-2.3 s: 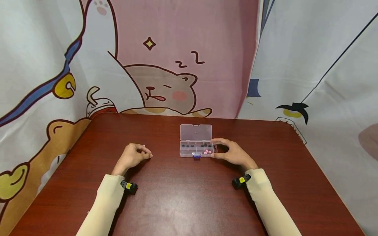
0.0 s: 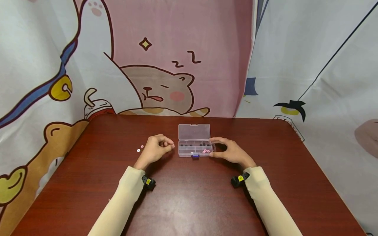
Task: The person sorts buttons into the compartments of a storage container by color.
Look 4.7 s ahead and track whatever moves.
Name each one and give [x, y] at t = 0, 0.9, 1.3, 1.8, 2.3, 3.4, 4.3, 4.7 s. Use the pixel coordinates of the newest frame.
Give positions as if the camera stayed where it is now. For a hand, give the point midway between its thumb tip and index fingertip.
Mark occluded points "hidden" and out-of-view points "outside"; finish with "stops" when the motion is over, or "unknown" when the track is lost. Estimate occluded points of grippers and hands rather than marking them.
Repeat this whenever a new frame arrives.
small pink button: [173, 146] [185, 142] [191, 142] [198, 144] [201, 144] [199, 151] stops
left hand: [177, 146] [189, 143] [195, 143] [203, 145] [205, 144] [188, 136] [170, 137] [162, 138]

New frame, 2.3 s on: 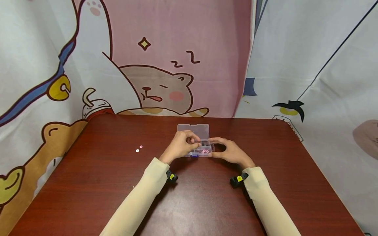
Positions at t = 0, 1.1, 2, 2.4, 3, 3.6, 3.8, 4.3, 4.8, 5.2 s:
left hand: [204, 144] [187, 136] [169, 137] [160, 138] [149, 141] [143, 148] [143, 150] stops

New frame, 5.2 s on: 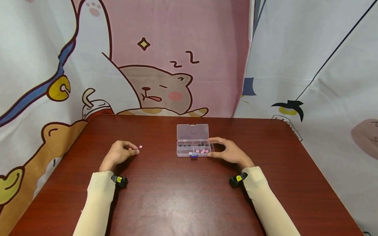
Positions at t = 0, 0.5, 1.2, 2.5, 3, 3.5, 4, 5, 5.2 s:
small white button: [137, 151] [137, 151] [138, 150] [152, 147] [161, 144] [171, 144] [180, 143] [184, 151] [184, 151]
left hand: [141, 151] [142, 152] [142, 151] [155, 147] [165, 145] [175, 144] [184, 144] [189, 144] [187, 142]

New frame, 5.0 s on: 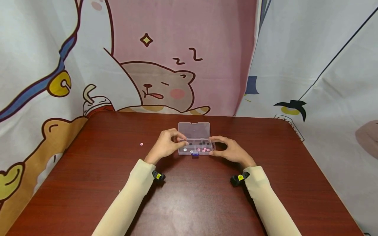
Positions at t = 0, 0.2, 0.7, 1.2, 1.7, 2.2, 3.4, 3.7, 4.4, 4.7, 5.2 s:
small pink button: [142, 144] [142, 144] hidden hidden hidden hidden [142, 145] [142, 145] [143, 145] [144, 144] [149, 140]
left hand: [191, 143] [189, 140] [177, 136] [163, 135] [152, 137] [147, 143] [146, 146] [146, 145] [146, 146] [147, 145] [153, 140]

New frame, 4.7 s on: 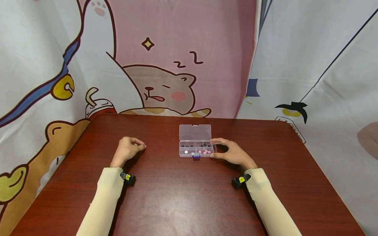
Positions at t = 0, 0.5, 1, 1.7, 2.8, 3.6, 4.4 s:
small pink button: [145, 146] [151, 142] [157, 142] [166, 143] [183, 140] [199, 143] [202, 142]
left hand: [149, 147] [154, 142] [160, 142] [170, 144] [188, 141] [203, 144] [205, 142]

